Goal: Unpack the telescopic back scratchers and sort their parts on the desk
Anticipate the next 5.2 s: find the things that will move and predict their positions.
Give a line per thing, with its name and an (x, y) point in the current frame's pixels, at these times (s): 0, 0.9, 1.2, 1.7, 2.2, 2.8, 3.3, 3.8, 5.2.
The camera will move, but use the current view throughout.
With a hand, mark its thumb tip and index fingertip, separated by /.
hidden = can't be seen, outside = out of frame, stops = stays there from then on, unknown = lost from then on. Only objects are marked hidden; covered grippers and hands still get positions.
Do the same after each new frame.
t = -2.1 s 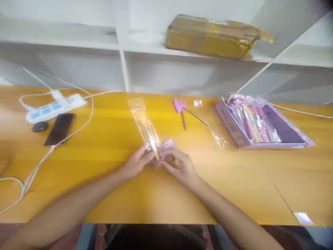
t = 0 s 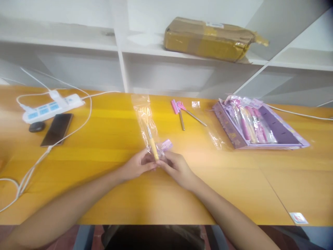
yellow back scratcher in clear bag: (148, 132) (150, 134) (150, 136) (149, 139) (159, 159) (149, 178) (147, 180) (153, 191) (160, 204)
left hand: (159, 164)/(161, 151) (158, 165)/(160, 158) (157, 162)/(159, 157) (156, 165)/(158, 161) (162, 190)/(158, 184) (143, 142)/(141, 135) (136, 135)/(130, 132) (147, 149)/(149, 144) (144, 149)/(160, 152)
right hand: (157, 161)/(159, 167) (159, 159)/(159, 171) (159, 160)/(157, 171) (161, 162)/(157, 175) (160, 160)/(158, 161) (144, 186)/(146, 183) (151, 169)/(154, 169) (160, 155)/(161, 152) (163, 150)/(164, 148)

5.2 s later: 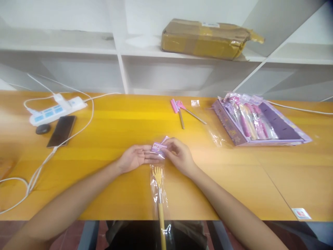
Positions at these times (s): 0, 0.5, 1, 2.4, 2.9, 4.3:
yellow back scratcher in clear bag: (160, 199) (160, 199) (161, 200) (161, 197) (159, 191) (151, 191)
small purple label card: (158, 148) (157, 151) (157, 157) (158, 160) (156, 152) (155, 151)
left hand: (145, 147)/(160, 150) (144, 146)/(160, 149) (145, 146)/(161, 148) (155, 161)/(163, 156) (159, 164)/(162, 154) (153, 152)/(160, 153)
right hand: (163, 148)/(164, 146) (161, 150)/(165, 151) (163, 154)/(157, 152) (160, 153)/(162, 139) (164, 151)/(155, 149) (154, 153)/(155, 148)

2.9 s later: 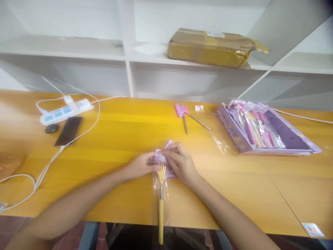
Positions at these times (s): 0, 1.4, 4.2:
yellow back scratcher in clear bag: (161, 195) (153, 195) hidden
left hand: (163, 168)/(165, 159) (157, 156)/(163, 157) (152, 153)/(160, 159)
right hand: (168, 156)/(159, 153) (158, 157)/(158, 152) (196, 116)/(197, 115)

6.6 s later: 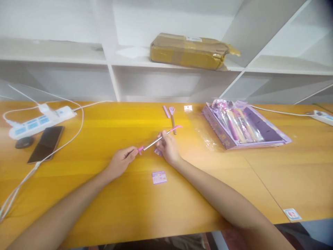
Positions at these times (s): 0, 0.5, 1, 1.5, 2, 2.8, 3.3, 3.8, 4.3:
bright pink claw with telescopic metal shaft: (161, 138) (162, 138) (164, 138) (163, 137) (166, 138) (166, 144) (163, 147) (160, 148) (156, 153)
bright pink handle grip: (138, 151) (139, 152) (135, 154) (134, 154) (135, 155) (135, 160) (134, 162) stops
left hand: (138, 150)/(140, 156) (138, 150)/(139, 157) (139, 152)/(142, 149) (138, 152)/(141, 148) (139, 153)/(143, 149) (140, 160)/(145, 155) (139, 160)/(145, 156) stops
right hand: (163, 131)/(159, 137) (165, 130)/(160, 137) (164, 132)/(159, 140) (162, 133)/(155, 139) (185, 113)/(177, 118) (172, 125)/(170, 130) (167, 129)/(166, 134) (163, 133)/(161, 135) (158, 141)/(155, 141)

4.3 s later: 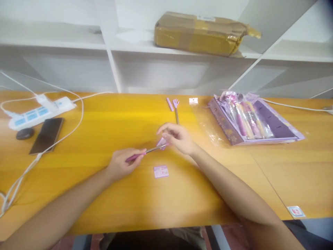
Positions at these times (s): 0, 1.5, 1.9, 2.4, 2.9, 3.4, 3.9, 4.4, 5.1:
bright pink claw with telescopic metal shaft: (158, 147) (159, 110) (150, 111) (149, 124) (147, 127) (158, 89) (174, 76) (170, 80) (164, 84)
bright pink handle grip: (135, 157) (100, 117) (103, 119) (126, 127) (65, 117) outside (31, 83) (21, 77) (27, 85)
left hand: (142, 156)/(146, 152) (114, 119)/(118, 117) (112, 122)/(113, 118) (129, 131)/(130, 123) (141, 131)/(139, 129) (78, 100)/(82, 101) (45, 79)/(44, 81) (33, 76)/(37, 77) (32, 85)/(38, 83)
right hand: (160, 135)/(157, 135) (195, 104)/(187, 95) (170, 113)/(168, 100) (160, 125)/(161, 121) (156, 128)/(147, 127) (221, 88)/(213, 94) (281, 70)/(278, 68) (265, 85)/(262, 83) (268, 88)/(259, 85)

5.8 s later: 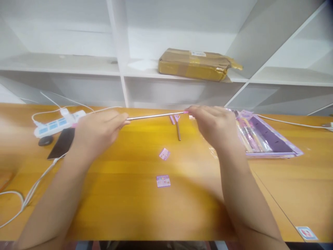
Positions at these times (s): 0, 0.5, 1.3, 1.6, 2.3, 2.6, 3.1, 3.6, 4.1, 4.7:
bright pink claw with telescopic metal shaft: (160, 115) (151, 134) (155, 132) (154, 123) (162, 103) (162, 99) (169, 99) (165, 101) (163, 110) (161, 108)
bright pink handle grip: (122, 122) (100, 133) (121, 128) (128, 127) (93, 106) (70, 99) (83, 103) (81, 104) hidden hidden
left hand: (124, 120)/(125, 123) (142, 134)/(141, 134) (136, 135)/(149, 129) (132, 127)/(133, 125) (96, 102)/(99, 106) (82, 101)/(83, 100) (87, 103)/(89, 102) (82, 103)/(85, 103) (109, 113)/(110, 113) (110, 115)/(115, 113)
right hand: (199, 113)/(185, 113) (160, 135)/(156, 136) (162, 134)/(162, 135) (175, 122)/(171, 125) (223, 103)/(217, 106) (241, 100)/(233, 103) (248, 98)/(240, 99) (240, 104)/(234, 105) (213, 112)/(209, 113) (204, 108)/(195, 108)

